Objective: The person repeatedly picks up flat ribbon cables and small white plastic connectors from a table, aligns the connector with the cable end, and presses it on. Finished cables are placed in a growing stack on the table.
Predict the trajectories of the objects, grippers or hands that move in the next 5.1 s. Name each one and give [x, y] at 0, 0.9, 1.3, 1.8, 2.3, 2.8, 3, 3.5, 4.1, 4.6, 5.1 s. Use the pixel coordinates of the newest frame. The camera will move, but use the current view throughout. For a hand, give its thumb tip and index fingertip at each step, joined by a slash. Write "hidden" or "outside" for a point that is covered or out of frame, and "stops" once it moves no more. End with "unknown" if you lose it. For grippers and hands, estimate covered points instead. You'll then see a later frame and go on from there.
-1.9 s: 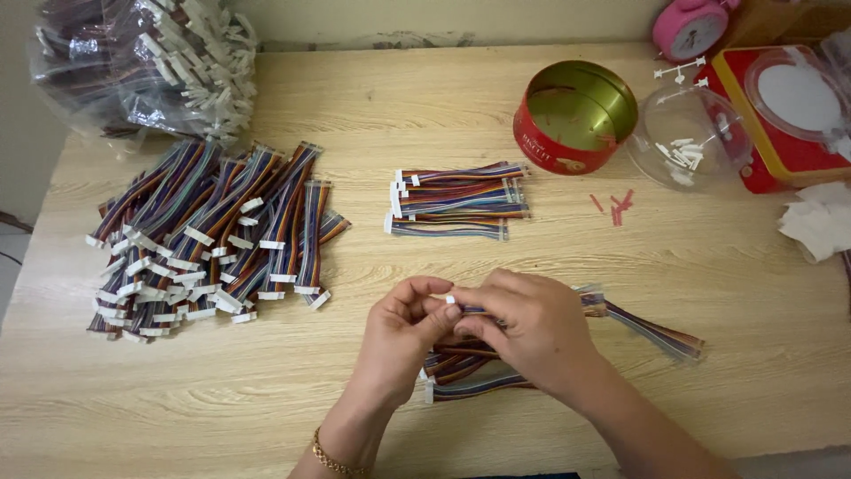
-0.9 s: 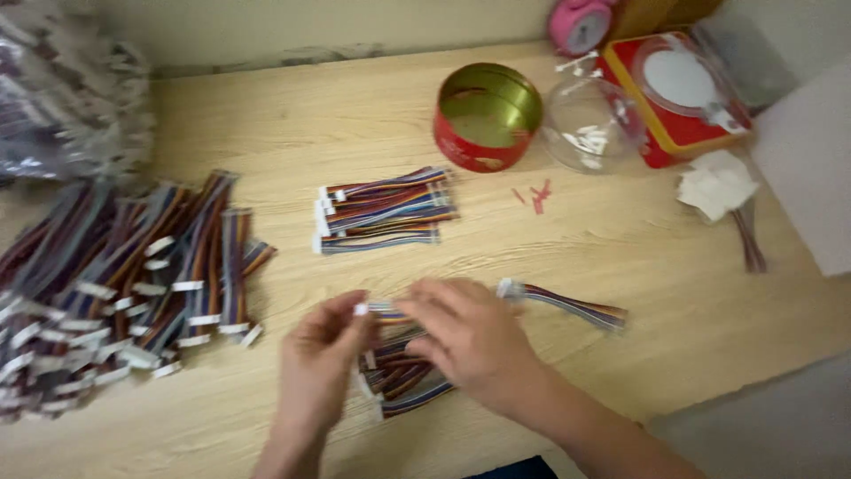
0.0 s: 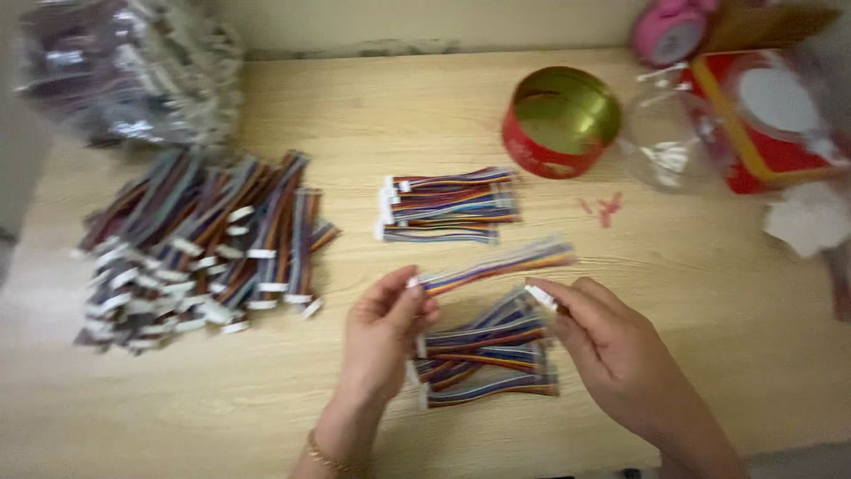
rainbow ribbon cable with white connector: [492, 269] [501, 288] [493, 286] [483, 343] stops
rainbow ribbon cable with white connector: [574, 317] [527, 316] [526, 313] [611, 288] [616, 310] stops
rainbow ribbon cable with white connector: [437, 233] [437, 233] [437, 233] [437, 233] [432, 238] [433, 283] [432, 284] [455, 282] [501, 288] [511, 310] [501, 314]
small red plastic strip: [585, 206] [585, 206] [585, 206] [585, 206] [585, 206] [573, 207] [568, 207] [509, 262] [424, 286] hidden hidden
left hand: [410, 288]/[413, 271] [444, 324]/[448, 307] [440, 319]/[442, 301] [387, 244]/[368, 228] [380, 247]/[370, 249] [389, 290]/[386, 273] [383, 290]/[392, 277] [402, 293]/[405, 281] [420, 297]/[427, 283] [428, 308]/[415, 277] [424, 303]/[412, 279]
right hand: [553, 328]/[539, 285] [464, 325]/[477, 321] [463, 323]/[473, 319] [566, 281]/[578, 277] [598, 219]/[607, 215] [587, 197]/[599, 198] [573, 208]/[567, 220] [513, 274]/[502, 247] [435, 316]/[436, 280] [445, 333]/[434, 295] [441, 321]/[420, 297]

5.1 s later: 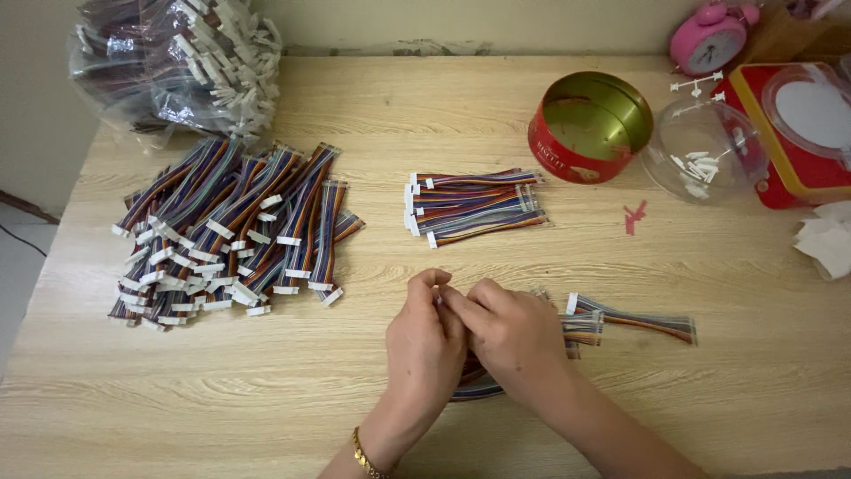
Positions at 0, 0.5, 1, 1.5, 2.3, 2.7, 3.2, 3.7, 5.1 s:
rainbow ribbon cable with white connector: [634, 321] [634, 321] [634, 321] [634, 321] [564, 321] [545, 309] [572, 305] [640, 321] [640, 321]
rainbow ribbon cable with white connector: [525, 317] [531, 312] [538, 310] [502, 298] [524, 290] [517, 289] [485, 310] [488, 301] [488, 301]
rainbow ribbon cable with white connector: [488, 228] [488, 228] [488, 228] [488, 228] [488, 228] [488, 228] [488, 228] [488, 228] [511, 237]
left hand: [449, 302]/[439, 277] [457, 303]/[443, 277] [448, 298]/[445, 275] [442, 293]/[445, 279] [445, 297]/[450, 282] [458, 315]/[463, 298] [452, 316]/[458, 300] [447, 246]/[422, 243] [429, 255]/[437, 241]
right hand: [467, 320]/[447, 295] [469, 327]/[463, 293] [467, 319]/[466, 285] [507, 301]/[513, 263] [507, 329]/[521, 326] [481, 317]/[502, 321] [510, 307]/[521, 315] [629, 255]/[635, 254] [549, 297]/[529, 260]

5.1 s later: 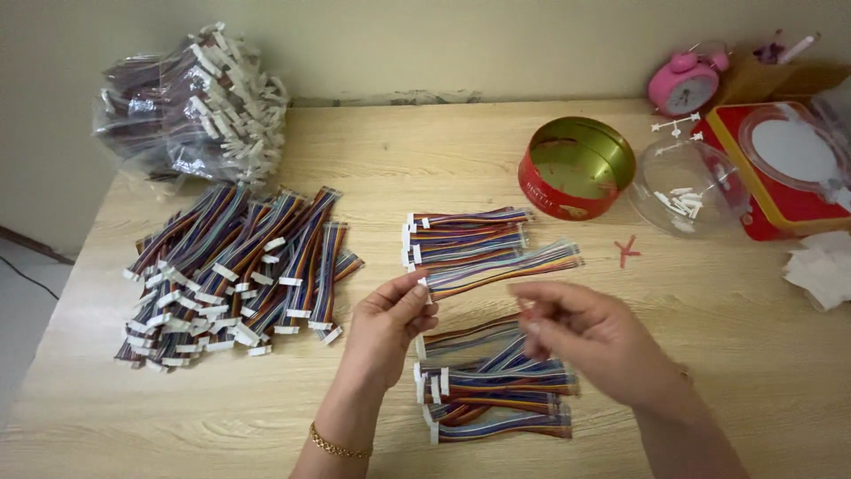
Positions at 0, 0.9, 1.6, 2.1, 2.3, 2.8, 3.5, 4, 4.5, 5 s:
rainbow ribbon cable with white connector: [629, 352] [629, 352] [629, 352] [629, 352] [629, 352] [629, 352] [629, 352] [629, 352] [629, 345] [532, 344]
rainbow ribbon cable with white connector: [500, 270] [529, 326] [522, 330] [524, 331] [526, 332] [532, 338] [535, 337] [529, 325] [466, 291] [507, 310]
small red plastic strip: [527, 307] hidden hidden hidden hidden hidden [461, 336] [456, 325] [402, 313] [438, 324]
left hand: [421, 288]/[429, 275] [455, 328]/[442, 296] [450, 322]/[436, 300] [446, 321]/[445, 301] [448, 324]/[451, 309] [455, 330]/[460, 314] [453, 331]/[458, 320] [446, 318]/[452, 311] [389, 308]/[397, 297] [427, 318]/[437, 309]
right hand: [535, 329]/[515, 293] [468, 352]/[454, 317] [462, 347]/[452, 293] [461, 345]/[451, 309] [463, 346]/[456, 307] [464, 348]/[460, 316] [465, 351]/[467, 323] [486, 338]/[489, 296] [579, 333]/[594, 317] [480, 350]/[488, 346]

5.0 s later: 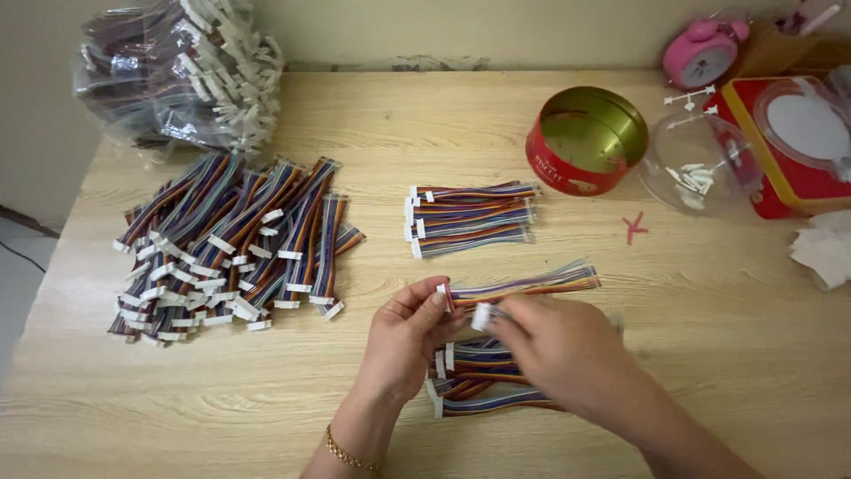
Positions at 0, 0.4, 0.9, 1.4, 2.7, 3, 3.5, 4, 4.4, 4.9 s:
rainbow ribbon cable with white connector: [548, 319] [544, 316] [543, 318] [547, 319] [543, 325] [547, 326] [547, 326] [546, 337] [546, 331] [637, 290]
rainbow ribbon cable with white connector: [519, 285] [518, 291] [510, 298] [523, 297] [498, 320] [501, 324] [502, 318] [498, 334] [500, 330] [503, 326]
small red plastic strip: [448, 298] [460, 318] [466, 324] [467, 329] [471, 330] [475, 335] [474, 332] [476, 344] [477, 332] hidden
left hand: [437, 292]/[447, 284] [453, 315]/[462, 306] [460, 325]/[467, 317] [460, 327]/[467, 317] [460, 322]/[469, 316] [467, 332]/[475, 323] [463, 327]/[474, 321] [471, 343]/[479, 336] [468, 330]/[479, 322] [429, 300]/[422, 284]
right hand: [494, 325]/[501, 320] [479, 322]/[495, 324] [488, 329]/[498, 331] [484, 335]/[505, 335] [484, 336]/[508, 338] [490, 345]/[506, 345] [491, 336]/[509, 338] [492, 349]/[505, 348] [496, 339]/[505, 340] [589, 290]/[600, 273]

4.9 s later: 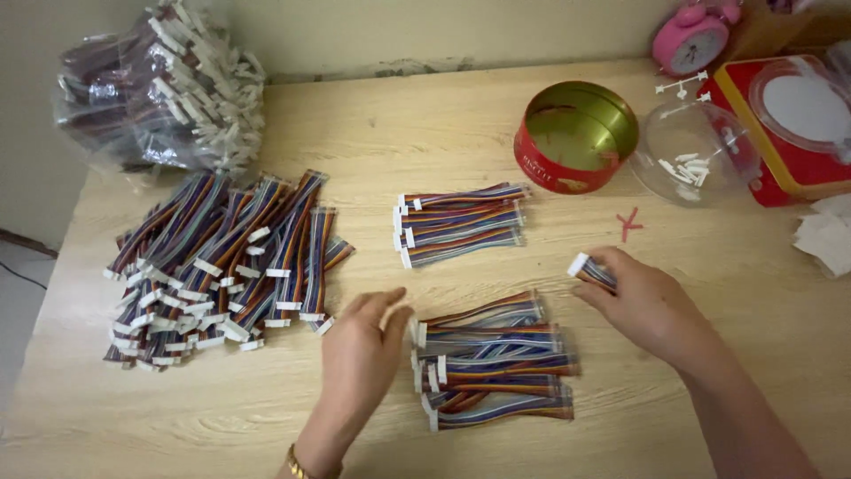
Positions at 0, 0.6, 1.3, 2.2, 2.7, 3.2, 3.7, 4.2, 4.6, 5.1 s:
rainbow ribbon cable with white connector: [622, 289] [623, 324] stops
rainbow ribbon cable with white connector: [463, 247] [460, 258] [465, 278] [505, 296] [506, 312] [511, 315] [514, 316] [512, 317] [513, 319] [511, 325]
small red plastic strip: hidden [617, 221] [614, 224] [435, 298] hidden hidden hidden hidden hidden hidden
left hand: [411, 313]/[404, 297] [405, 269]/[393, 255] [411, 290]/[412, 282] [437, 313]/[442, 296] [441, 314]/[441, 297] [439, 317]/[443, 298] [443, 322]/[431, 287] [436, 324]/[426, 286] [437, 335]/[423, 291] [441, 327]/[424, 306]
right hand: [573, 292]/[585, 273] [619, 230]/[634, 232] [622, 230]/[611, 215] [445, 337]/[429, 278] [448, 343]/[438, 293] [445, 339]/[448, 308] [456, 346]/[446, 315] [453, 350]/[445, 315] [448, 352]/[439, 325] [448, 359]/[437, 327]

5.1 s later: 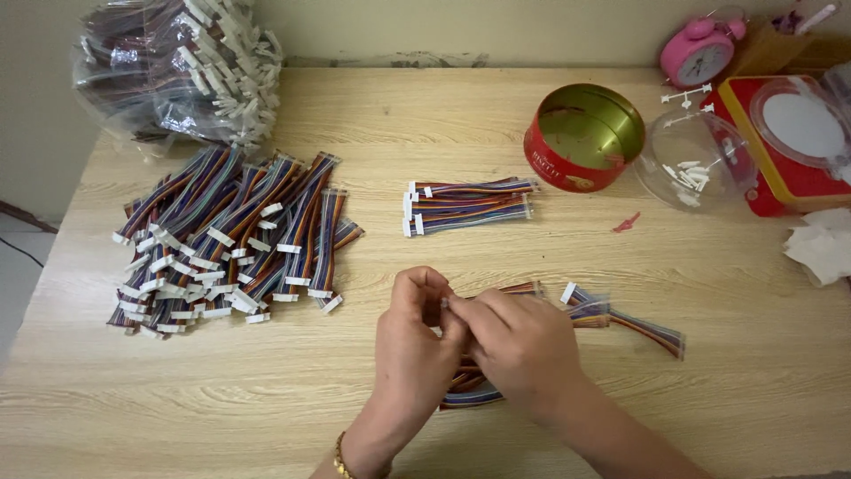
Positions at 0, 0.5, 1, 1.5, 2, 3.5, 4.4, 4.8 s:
rainbow ribbon cable with white connector: [628, 321] [628, 321] [628, 321] [628, 321] [628, 321] [616, 309] [547, 312] [535, 322]
rainbow ribbon cable with white connector: [527, 309] [524, 306] [523, 308] [525, 306] [530, 308] [473, 271] [510, 293] [496, 305]
small red plastic strip: hidden hidden hidden hidden [470, 305] [411, 290] hidden hidden
left hand: [457, 307]/[442, 286] [458, 301]/[444, 284] [453, 300]/[440, 277] [461, 305]/[446, 271] [458, 301]/[449, 269] [403, 285]/[388, 267] [456, 322]/[443, 292] [460, 335]/[457, 308]
right hand: [464, 337]/[457, 304] [466, 327]/[456, 296] [468, 324]/[463, 289] [473, 324]/[464, 292] [475, 326]/[473, 290] [578, 307]/[590, 299] [479, 328]/[500, 330] [480, 344]/[502, 345]

